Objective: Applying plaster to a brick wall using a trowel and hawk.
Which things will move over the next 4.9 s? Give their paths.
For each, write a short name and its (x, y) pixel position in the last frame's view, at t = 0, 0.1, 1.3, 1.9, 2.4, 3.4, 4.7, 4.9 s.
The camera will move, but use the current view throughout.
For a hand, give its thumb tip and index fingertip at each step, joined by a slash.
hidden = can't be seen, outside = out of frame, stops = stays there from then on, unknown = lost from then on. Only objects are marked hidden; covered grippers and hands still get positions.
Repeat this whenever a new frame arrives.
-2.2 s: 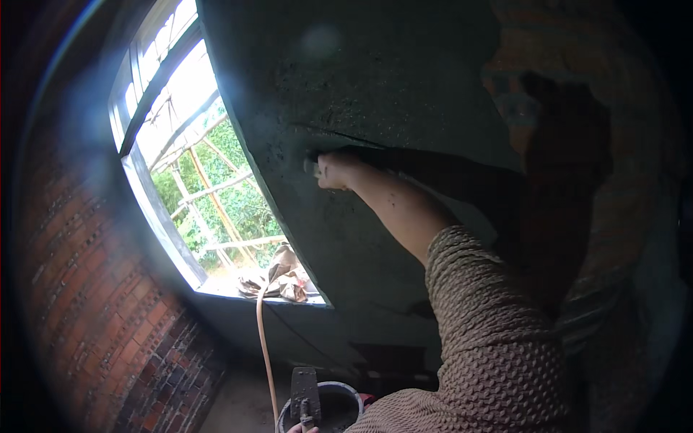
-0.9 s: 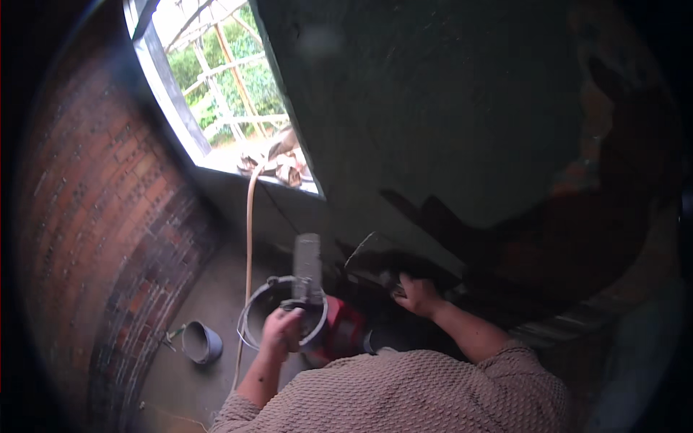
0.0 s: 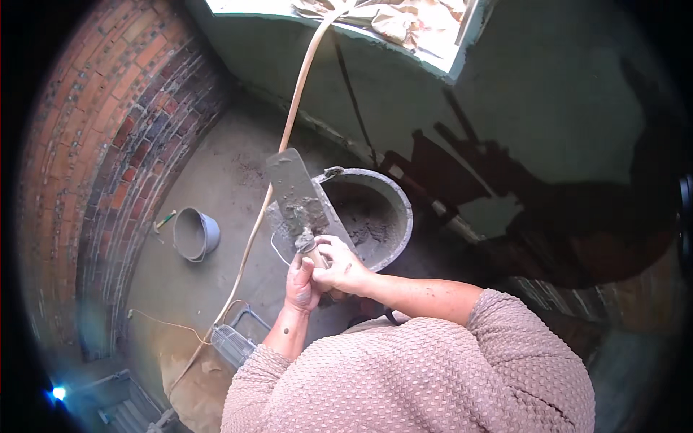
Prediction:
wide rectangular plastering float: (319, 247) (307, 248) (321, 175) (328, 158) (309, 174) (321, 170) (358, 201) (359, 201)
narrow wooden-handled trowel: (298, 204) (289, 199) (403, 182) (383, 178) (380, 192) (380, 202) (396, 237) (390, 247)
large mortar bucket with wire handle: (357, 220) (357, 220) (378, 209) (376, 200) (364, 213) (371, 214) (386, 222) (386, 224)
left hand: (310, 254)/(313, 241) (300, 253)/(302, 239) (357, 170)/(339, 180) (356, 161)/(346, 169) (330, 180)/(327, 186) (348, 183)/(340, 175) (399, 219)/(389, 218) (398, 221)/(390, 222)
right hand: (314, 269)/(313, 248) (324, 260)/(320, 241) (421, 205)/(409, 194) (395, 188)/(389, 183) (384, 215)/(380, 209) (392, 222)/(390, 220) (407, 240)/(404, 237) (401, 251)/(397, 248)

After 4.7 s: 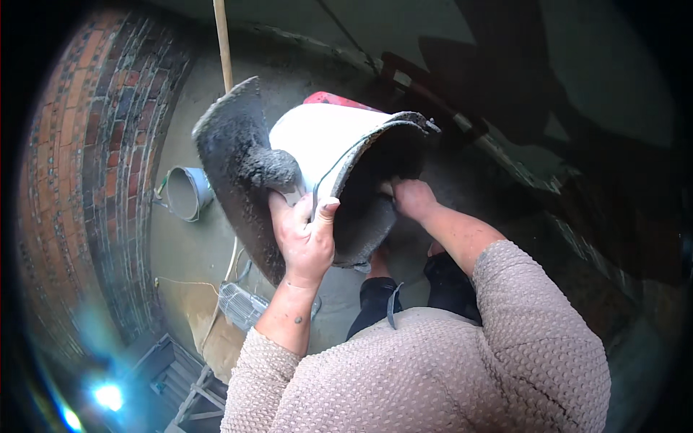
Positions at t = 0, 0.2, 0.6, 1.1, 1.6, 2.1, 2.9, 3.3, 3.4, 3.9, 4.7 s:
wide rectangular plastering float: (245, 182) (246, 184) (189, 239) (226, 293) (191, 431) hidden outside hidden hidden hidden hidden
narrow wooden-handled trowel: (381, 187) (374, 203) (331, 226) (219, 265) hidden hidden hidden hidden hidden hidden hidden
large mortar bucket with wire handle: (349, 179) (349, 181) (333, 197) (265, 195) (300, 198) stops
left hand: (340, 198)/(327, 192) (339, 203)/(331, 199) (255, 242)/(262, 231) (205, 260)/(222, 261) (128, 410)/(147, 404) unknown
right hand: (399, 192)/(394, 186) (391, 209)/(386, 202) (370, 244)/(367, 234) (326, 339)/(330, 315) unknown

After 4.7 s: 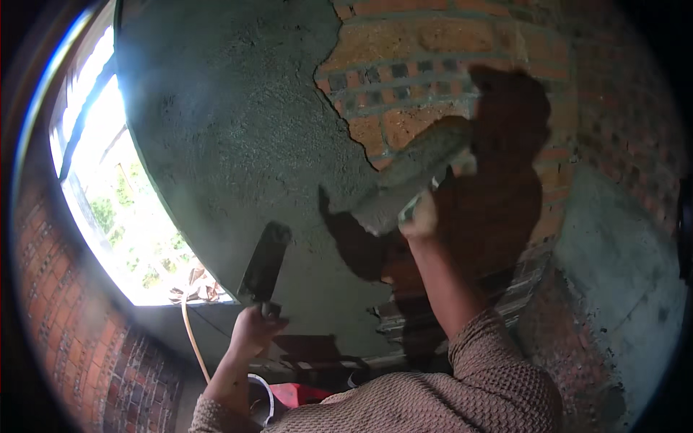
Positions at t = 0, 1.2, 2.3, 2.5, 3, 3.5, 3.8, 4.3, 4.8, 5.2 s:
wide rectangular plastering float: (414, 179) (292, 107) (332, 139) (330, 132) (216, 180) (317, 149) (288, 133) (272, 35) (335, 50) (270, 84)
narrow wooden-handled trowel: (264, 271) (200, 333) (189, 361) (196, 359) (219, 356) (231, 351) (247, 349) (232, 341) (206, 325) (220, 324)
left hand: (280, 323)/(274, 324) (213, 356)/(211, 360) (209, 389)/(208, 392) (216, 388)/(215, 390) (234, 386)/(234, 389) (250, 379)/(250, 383) (267, 378)/(266, 383) (253, 366)/(253, 370) (216, 342)/(216, 351) (227, 340)/(226, 343)
right hand: (424, 181)/(411, 172) (287, 98)/(297, 100) (326, 129)/(336, 126) (324, 127)/(333, 121) (226, 181)/(225, 164) (331, 146)/(320, 135) (293, 137)/(284, 131) (274, 40)/(273, 25) (330, 46)/(340, 47) (259, 79)/(266, 74)

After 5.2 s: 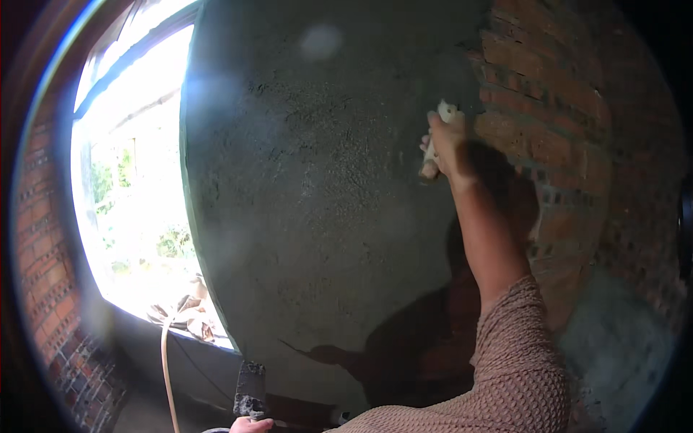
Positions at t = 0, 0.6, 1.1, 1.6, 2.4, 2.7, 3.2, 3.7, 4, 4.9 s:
wide rectangular plastering float: (437, 130) (341, 118) (454, 118) (399, 171) (461, 86) (402, 161) (395, 92) (486, 80) (395, 170) (305, 51)
narrow wooden-handled trowel: (250, 393) (262, 403) (249, 409) (264, 406) (243, 400) (249, 390) (264, 391) (276, 419) (280, 410) (248, 404)
left hand: (259, 415)/(257, 419) (250, 402)/(247, 406) (261, 432)/outside (278, 432)/outside (258, 415)/(256, 420) (262, 422)/(260, 426) (275, 421)/(274, 426) outside (306, 432)/outside unknown
right hand: (432, 118)/(434, 116) (347, 118)/(349, 102) (469, 139)/(471, 128) (397, 167)/(396, 159) (465, 72)/(476, 63) (426, 172)/(429, 159) (402, 99)/(404, 84) (496, 67)/(500, 54) (416, 158)/(414, 149) (310, 42)/(314, 32)

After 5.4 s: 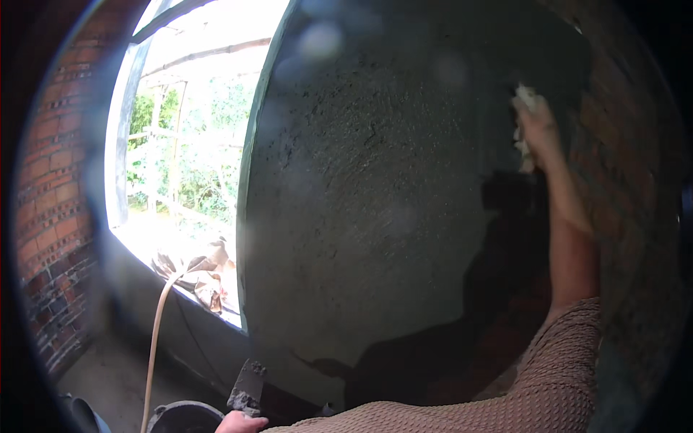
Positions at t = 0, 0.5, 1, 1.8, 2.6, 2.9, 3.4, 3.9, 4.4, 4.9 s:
wide rectangular plastering float: (511, 121) (377, 192) (492, 86) (521, 343) outside outside outside outside outside outside
narrow wooden-handled trowel: (248, 390) (253, 408) (282, 403) outside outside outside outside outside outside outside
left hand: (265, 426)/outside outside outside outside outside outside outside outside outside outside
right hand: (503, 105)/(509, 104) (376, 206)/(380, 191) (486, 90)/(488, 70) (500, 363)/(508, 336) outside outside outside outside outside outside

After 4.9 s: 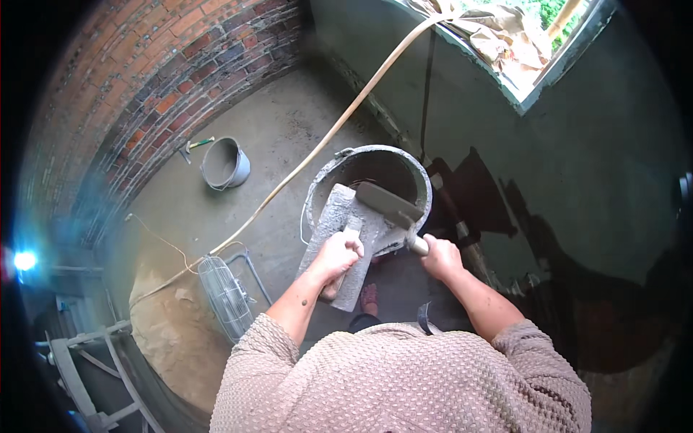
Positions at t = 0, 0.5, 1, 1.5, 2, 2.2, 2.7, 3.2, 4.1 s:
wide rectangular plastering float: (343, 247) (320, 229) (318, 247) (336, 168) (369, 153) (371, 155) (377, 149) (365, 168) (356, 178)
narrow wooden-handled trowel: (393, 211) (409, 180) (422, 206) (457, 191) (414, 214) (422, 188) (423, 208) (413, 208) (419, 214)
large mortar bucket with wire handle: (368, 199) (368, 199) (374, 200) (397, 205) (412, 195) (415, 192) (416, 191) (408, 200) (409, 208)
left hand: (351, 261)/(360, 261) (325, 245)/(335, 240) (320, 219)/(322, 230) (376, 174)/(364, 176) (401, 164)/(388, 162) (402, 165)/(392, 163) (405, 164)/(398, 161) (391, 186)/(385, 175) (387, 202)/(377, 192)
right hand: (428, 253)/(429, 244) (429, 225)/(432, 218) (444, 243)/(450, 234) (466, 222)/(470, 211) (427, 232)/(428, 234) (438, 206)/(435, 201) (434, 226)/(430, 222) (426, 227)/(422, 223) (428, 230)/(427, 229)

